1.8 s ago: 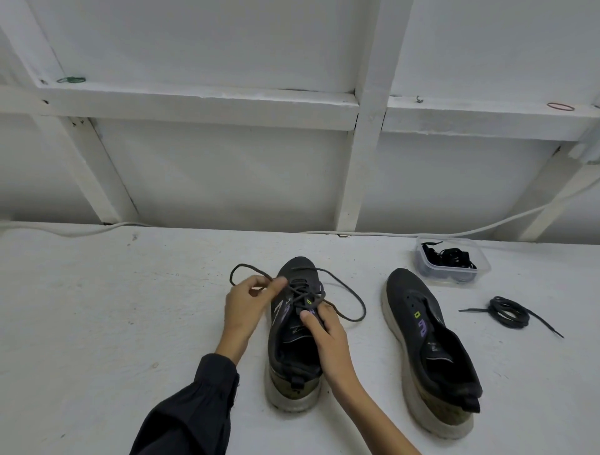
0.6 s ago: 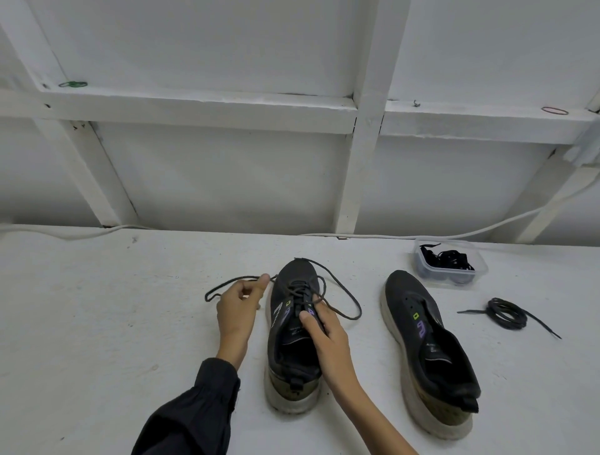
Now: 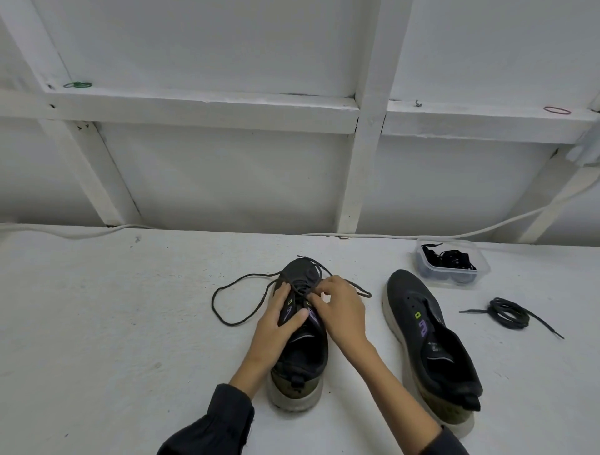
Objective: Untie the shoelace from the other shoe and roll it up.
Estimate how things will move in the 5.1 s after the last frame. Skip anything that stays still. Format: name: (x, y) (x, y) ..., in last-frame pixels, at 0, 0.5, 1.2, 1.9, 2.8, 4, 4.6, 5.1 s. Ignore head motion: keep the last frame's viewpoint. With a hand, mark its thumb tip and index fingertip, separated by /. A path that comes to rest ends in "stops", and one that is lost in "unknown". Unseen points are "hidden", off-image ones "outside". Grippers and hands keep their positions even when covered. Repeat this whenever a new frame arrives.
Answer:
black shoelace: (300, 286) (294, 284) (300, 285) (303, 285) (305, 285) (323, 281) (330, 277) (329, 279)
right hand: (311, 291)/(310, 295) (311, 275)/(315, 277) (311, 285)/(313, 289) (313, 286)/(317, 290) (315, 285)/(319, 291) (337, 255)/(337, 261) (350, 243)/(350, 252) (344, 251)/(344, 257)

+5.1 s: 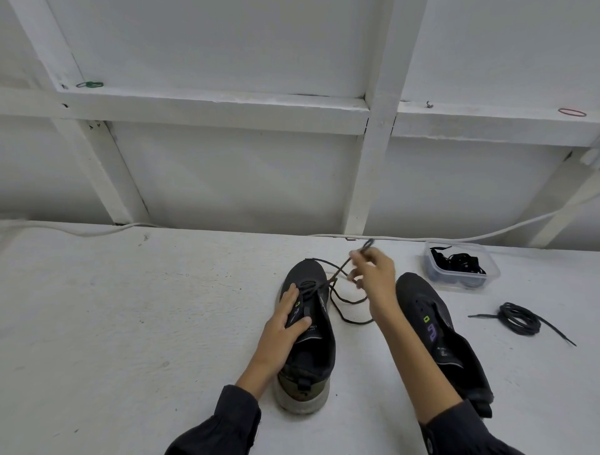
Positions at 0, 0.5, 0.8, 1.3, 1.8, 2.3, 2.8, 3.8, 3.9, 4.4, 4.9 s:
black shoelace: (337, 281) (354, 280) (345, 282) (344, 280) (342, 279) (339, 278) (338, 280) (329, 277) (329, 278) (325, 284) (312, 280)
left hand: (309, 316)/(297, 283) (297, 294)/(300, 284) (298, 294)/(299, 295) (299, 276)/(296, 279) (289, 272)/(289, 277) (282, 271)/(285, 275) (284, 260)/(280, 269) (268, 257)/(267, 263) (275, 258)/(273, 269) (281, 259)/(275, 271) (277, 255)/(273, 262)
right hand: (352, 253)/(352, 259) (320, 286)/(320, 292) (305, 297)/(312, 287) (310, 303)/(322, 283) stops

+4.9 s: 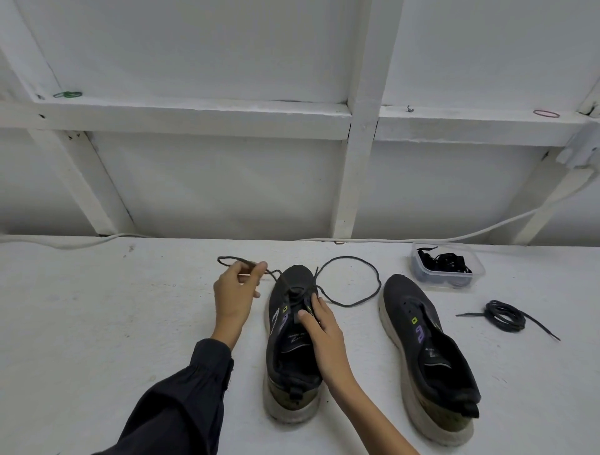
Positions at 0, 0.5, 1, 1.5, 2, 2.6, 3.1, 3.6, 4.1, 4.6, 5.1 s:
black shoelace: (300, 286) (299, 285) (294, 284) (295, 288) (295, 280) (302, 281) (305, 280) (313, 272) (321, 268) (328, 265) (329, 263)
left hand: (264, 263)/(260, 269) (261, 261)/(260, 269) (263, 273)/(266, 279) (298, 303)/(293, 286) (308, 311)/(286, 280) stops
right hand: (299, 311)/(311, 290) (300, 312)/(312, 291) (300, 312)/(311, 290) (310, 296)/(304, 290) (308, 271)/(312, 275) (314, 273)/(315, 277) (312, 263)/(317, 274) (324, 249)/(325, 259) (343, 233)/(342, 241) (339, 242)/(337, 248) (331, 248)/(333, 259)

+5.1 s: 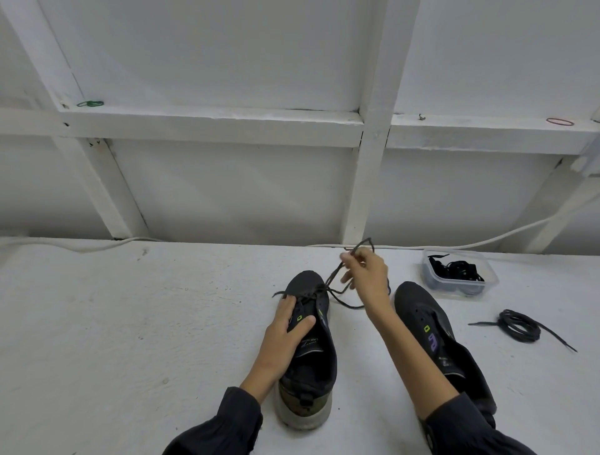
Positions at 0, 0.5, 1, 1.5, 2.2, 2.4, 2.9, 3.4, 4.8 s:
black shoelace: (340, 269) (360, 266) (366, 270) (355, 279) (346, 278) (345, 279) (340, 278) (331, 271) (327, 276)
left hand: (315, 314)/(297, 287) (316, 313)/(303, 286) (313, 314)/(294, 289) (293, 307)/(299, 296) (288, 270)/(286, 273) (299, 286)/(289, 288) (293, 271)/(285, 279) (273, 256)/(269, 268) (300, 292)/(286, 309)
right hand: (343, 254)/(345, 265) (324, 276)/(330, 284) (324, 280)/(328, 287) (323, 299)/(320, 312) (306, 313)/(317, 288) (308, 312)/(318, 288) (308, 312)/(317, 290) (308, 313)/(317, 290) (310, 314)/(311, 291)

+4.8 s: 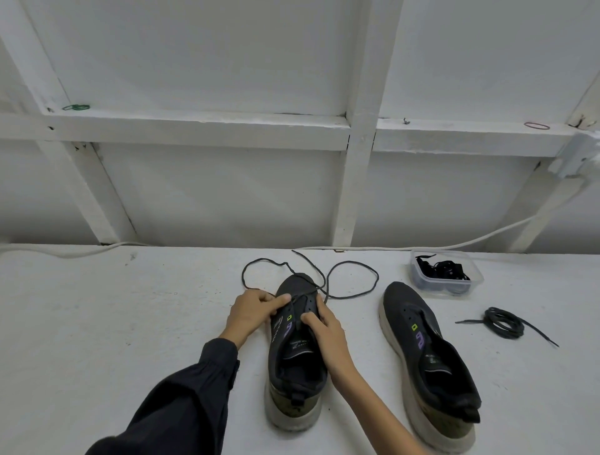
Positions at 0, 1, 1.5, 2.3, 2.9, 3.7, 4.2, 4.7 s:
black shoelace: (317, 278) (312, 278) (311, 277) (307, 274) stops
left hand: (290, 294)/(277, 312) (262, 264)/(264, 266) (277, 276)/(275, 278) (290, 294)/(282, 290) (288, 295)/(282, 305) (283, 296)/(284, 300) (284, 305)/(287, 303) (289, 290)/(289, 291)

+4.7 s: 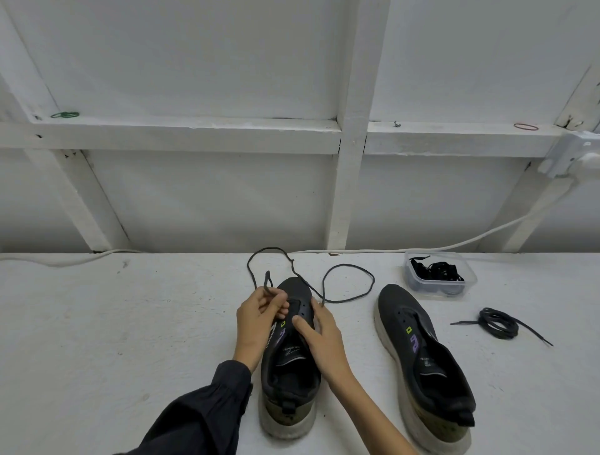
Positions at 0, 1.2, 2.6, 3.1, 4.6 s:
black shoelace: (300, 276) (293, 278) (283, 291) (294, 295) (287, 294)
left hand: (282, 295)/(282, 296) (302, 269)/(331, 297) (297, 257)/(317, 254) (307, 274)/(330, 290) (291, 259)/(310, 252)
right hand: (292, 315)/(306, 293) (304, 255)/(308, 262) (280, 312)/(278, 327) (303, 274)/(304, 282) (293, 318)/(303, 333)

